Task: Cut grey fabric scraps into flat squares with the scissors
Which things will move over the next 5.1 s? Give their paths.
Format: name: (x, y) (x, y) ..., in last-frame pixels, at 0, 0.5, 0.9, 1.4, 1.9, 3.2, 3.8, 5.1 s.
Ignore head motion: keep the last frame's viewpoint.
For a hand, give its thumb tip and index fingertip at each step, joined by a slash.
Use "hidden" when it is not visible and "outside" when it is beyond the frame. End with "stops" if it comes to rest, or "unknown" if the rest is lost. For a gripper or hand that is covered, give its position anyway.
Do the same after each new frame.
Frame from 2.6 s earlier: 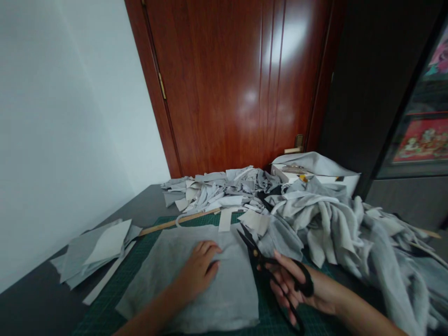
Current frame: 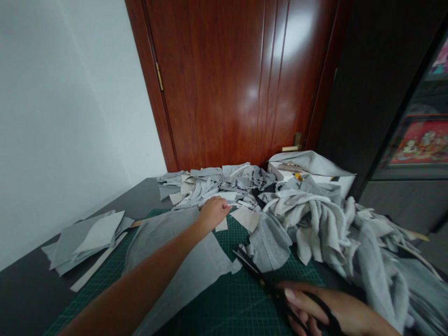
black scissors: (274, 293) (275, 319) (263, 315) (241, 314) (237, 316) (240, 322) (240, 312) (227, 296)
left hand: (225, 208)/(228, 212) (204, 259)/(208, 260) (201, 282)/(205, 257) (201, 276)/(204, 253) (195, 274)/(192, 250) (197, 279)/(198, 259) (201, 289)/(205, 296) (202, 291)/(204, 298)
right hand: (284, 289)/(288, 319) (293, 327)/(275, 325) (274, 324)/(269, 333) (238, 313)/(252, 333) (236, 313)/(249, 335) (234, 329)/outside (233, 309)/(247, 326) (219, 285)/(231, 307)

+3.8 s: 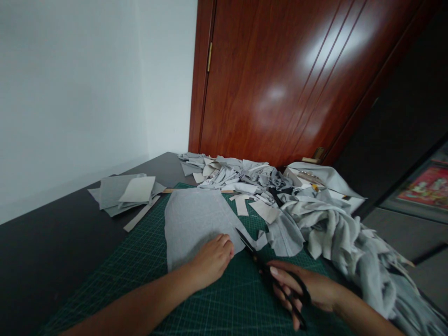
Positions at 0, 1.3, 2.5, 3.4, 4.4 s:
black scissors: (270, 273) (259, 260) (266, 268) (258, 257) (260, 257)
large grey fabric piece: (200, 228) (200, 229) (201, 233) (203, 242) (203, 241)
left hand: (230, 253)/(232, 259) (230, 254)/(233, 259) (230, 260)/(234, 265) (236, 272)/(240, 276) (236, 273)/(239, 276)
right hand: (269, 268)/(271, 284) (257, 250)/(259, 269) (265, 259)/(268, 280) (256, 245)/(257, 265) (256, 253)/(260, 268)

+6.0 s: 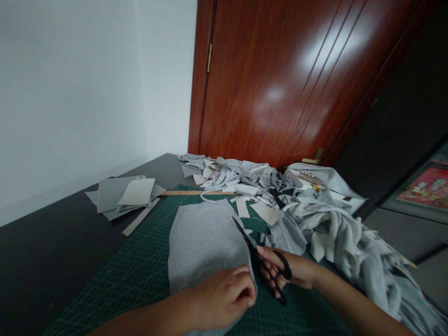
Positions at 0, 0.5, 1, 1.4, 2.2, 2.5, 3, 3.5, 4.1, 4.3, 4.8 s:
black scissors: (260, 256) (259, 258) (257, 259) (257, 260) (258, 259) (256, 256) (256, 255) (255, 255) (258, 256) (258, 256) (247, 240)
large grey fabric piece: (209, 259) (209, 258) (209, 258) (209, 259) (211, 266) (214, 272) stops
left hand: (247, 301)/(253, 306) (245, 300)/(252, 307) (247, 302)/(252, 308) (246, 303)/(252, 309) (252, 335)/outside (249, 284)/(246, 288) (227, 254)/(224, 233) (227, 254)/(223, 232) unknown
right hand: (258, 246)/(263, 267) (257, 250)/(262, 266) (255, 251)/(260, 271) (254, 253)/(260, 269) (257, 247)/(261, 268) (255, 245)/(257, 264) (251, 244)/(254, 264) (251, 246)/(256, 265) (255, 247)/(258, 265) (255, 243)/(260, 264) (243, 227)/(250, 249)

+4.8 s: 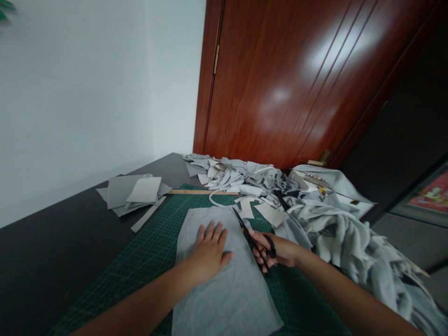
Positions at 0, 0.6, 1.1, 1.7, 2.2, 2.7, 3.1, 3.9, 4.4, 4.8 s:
black scissors: (252, 240) (251, 240) (253, 241) (267, 239) (289, 250) (292, 265) (287, 263) (283, 268) (281, 272) (270, 259)
large grey fabric piece: (220, 273) (220, 273) (220, 273) (217, 267) (203, 247) (190, 241) (184, 238) stops
right hand: (248, 227)/(254, 249) (247, 228)/(256, 249) (247, 230)/(257, 249) (266, 229)/(266, 246) (291, 241)/(295, 265) (300, 265)/(285, 270) (300, 263)/(279, 268) unknown

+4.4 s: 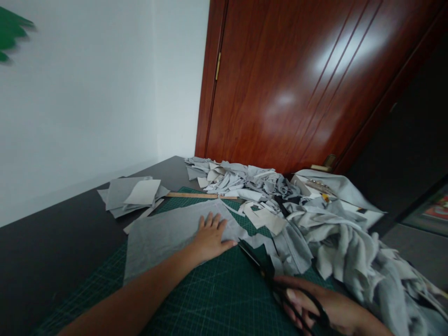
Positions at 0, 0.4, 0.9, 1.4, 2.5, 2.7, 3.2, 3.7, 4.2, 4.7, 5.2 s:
black scissors: (275, 285) (264, 270) (261, 265) (260, 264) (263, 266) (263, 266) (260, 262) (263, 269) (259, 263) (253, 252) (252, 252)
left hand: (236, 242)/(226, 222) (225, 232)/(226, 219) (224, 233)/(224, 217) (227, 236)/(223, 217) (228, 238)/(222, 217) (223, 231)/(218, 216) (225, 234)/(216, 217) (234, 243)/(230, 236) (227, 243)/(230, 248) stops
right hand: (287, 291)/(267, 285) (269, 268)/(257, 271) (264, 259)/(269, 277) (258, 261)/(262, 278) (262, 271)/(274, 286) (262, 272)/(273, 285) (260, 260)/(262, 275) (265, 263)/(265, 279) (256, 252)/(255, 271) (247, 241)/(249, 259) (246, 243)/(249, 261)

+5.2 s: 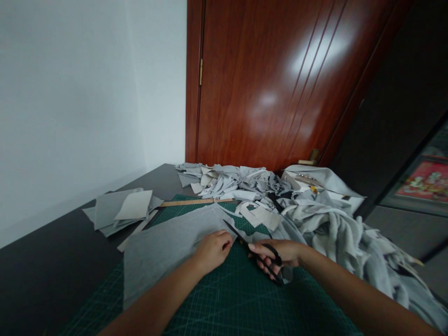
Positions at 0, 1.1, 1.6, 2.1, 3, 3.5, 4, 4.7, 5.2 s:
black scissors: (253, 251) (253, 252) (253, 251) (260, 260) (247, 246) (248, 246) (248, 248) (249, 250) (247, 247)
left hand: (227, 244)/(231, 250) (228, 245)/(231, 251) (227, 245)/(231, 250) (232, 253)/(236, 258) stops
right hand: (246, 243)/(251, 260) (246, 245)/(249, 259) (245, 249)/(252, 259) (256, 249)/(256, 268) (243, 232)/(250, 254) (245, 232)/(255, 254) (241, 236)/(252, 259) (243, 237)/(254, 261) (239, 235)/(251, 259)

